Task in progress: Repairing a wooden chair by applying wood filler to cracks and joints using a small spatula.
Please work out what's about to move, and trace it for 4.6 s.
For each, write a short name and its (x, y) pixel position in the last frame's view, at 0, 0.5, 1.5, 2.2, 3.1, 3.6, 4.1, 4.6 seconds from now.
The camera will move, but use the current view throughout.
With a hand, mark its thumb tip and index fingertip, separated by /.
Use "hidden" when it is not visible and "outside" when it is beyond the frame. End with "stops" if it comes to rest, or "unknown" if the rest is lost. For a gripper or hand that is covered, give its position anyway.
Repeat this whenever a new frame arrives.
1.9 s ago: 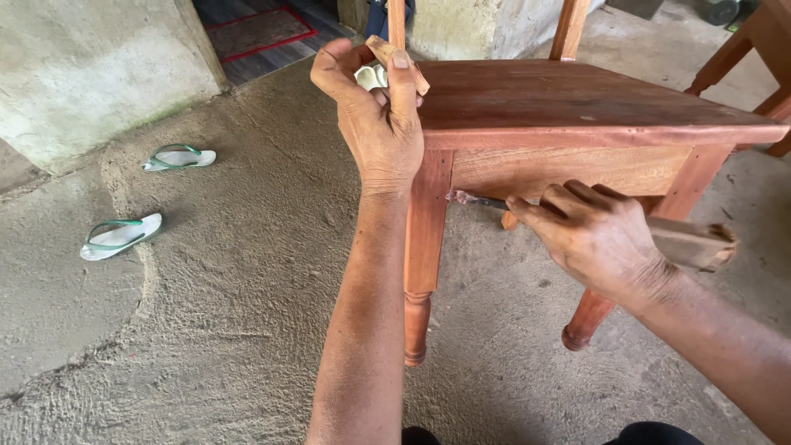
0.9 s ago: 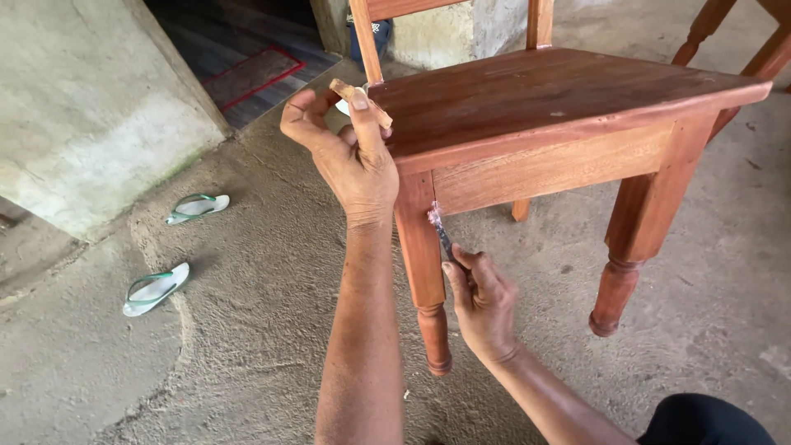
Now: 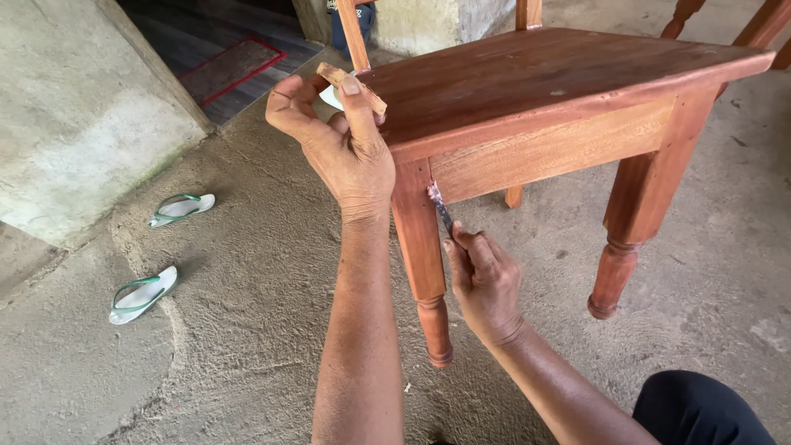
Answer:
wooden-handled metal spatula: (461, 253) (468, 275) (481, 275) (511, 238) (590, 196) (575, 210) (572, 195) (568, 202)
small white filler container: (334, 96) (332, 97) (328, 102) (329, 102) (329, 105) (329, 107) (327, 107) (322, 110)
right hand: (448, 241)/(453, 231) (463, 244)/(452, 229) (468, 248)/(463, 234) (475, 224)/(478, 213) (521, 197)/(498, 184) (516, 208)/(487, 189) (521, 189)/(475, 177) (509, 202)/(497, 192)

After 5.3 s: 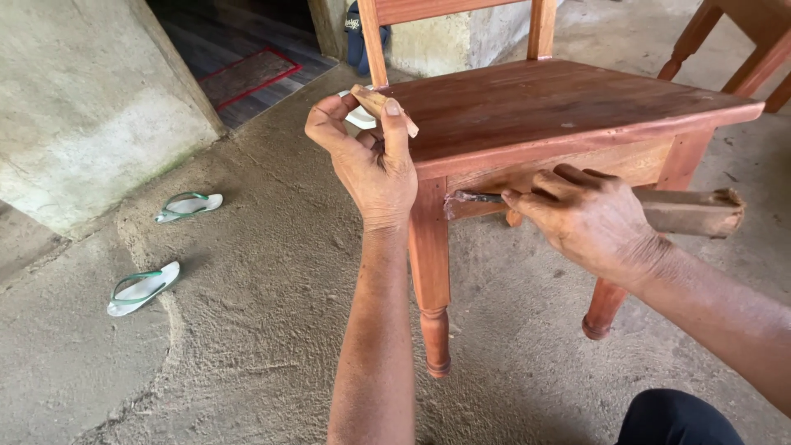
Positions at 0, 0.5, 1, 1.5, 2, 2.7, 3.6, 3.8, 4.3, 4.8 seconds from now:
wooden-handled metal spatula: (599, 206) (598, 218) (563, 198) (584, 217) (500, 240) (489, 250) (491, 259) (487, 245) (483, 259) (482, 253)
right hand: (537, 214)/(512, 198) (532, 225)/(506, 200) (519, 197)/(507, 183) (523, 205)/(515, 192) (475, 218)/(478, 210) (468, 220)/(468, 213) (476, 239)/(473, 236) (470, 220)/(473, 210) (470, 241)/(466, 240) (469, 233)/(467, 230)

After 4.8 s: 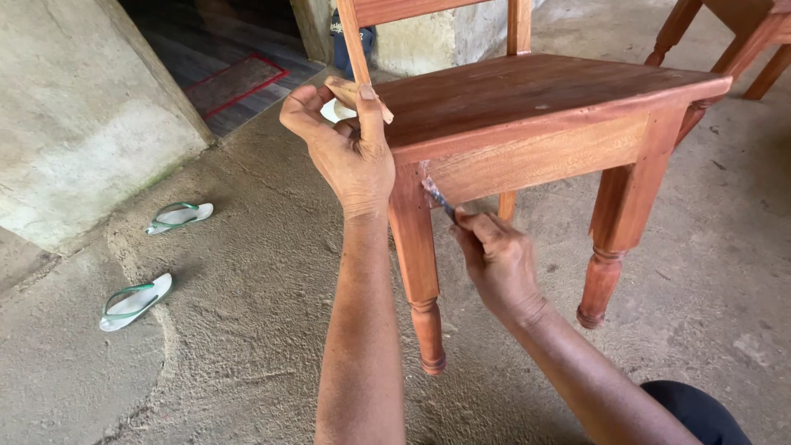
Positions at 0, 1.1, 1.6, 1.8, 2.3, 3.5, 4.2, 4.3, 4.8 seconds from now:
wooden-handled metal spatula: (475, 245) (482, 274) (470, 276) (468, 278) (478, 236) (478, 238) (460, 235) stops
right hand: (461, 225)/(458, 223) (467, 249)/(459, 239) (453, 224)/(442, 225) (452, 230)/(441, 233) (458, 213)/(456, 207) (456, 211)/(452, 207) (447, 212)/(447, 213) stops

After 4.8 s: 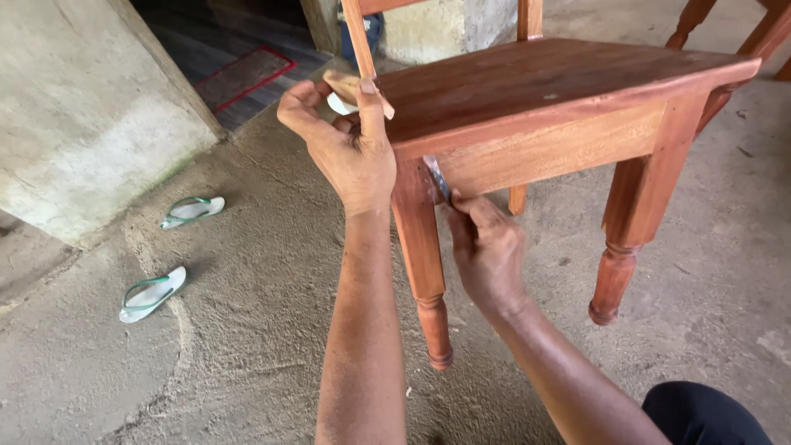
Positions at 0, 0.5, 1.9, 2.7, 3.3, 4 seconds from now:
wooden-handled metal spatula: (465, 235) (468, 243) (467, 262) (471, 245) (479, 282) (516, 256)
right hand: (452, 210)/(452, 212) (450, 205)/(450, 205) (456, 232)/(459, 229) (459, 221)/(462, 221) (471, 255)/(467, 256) (489, 239)/(490, 236)

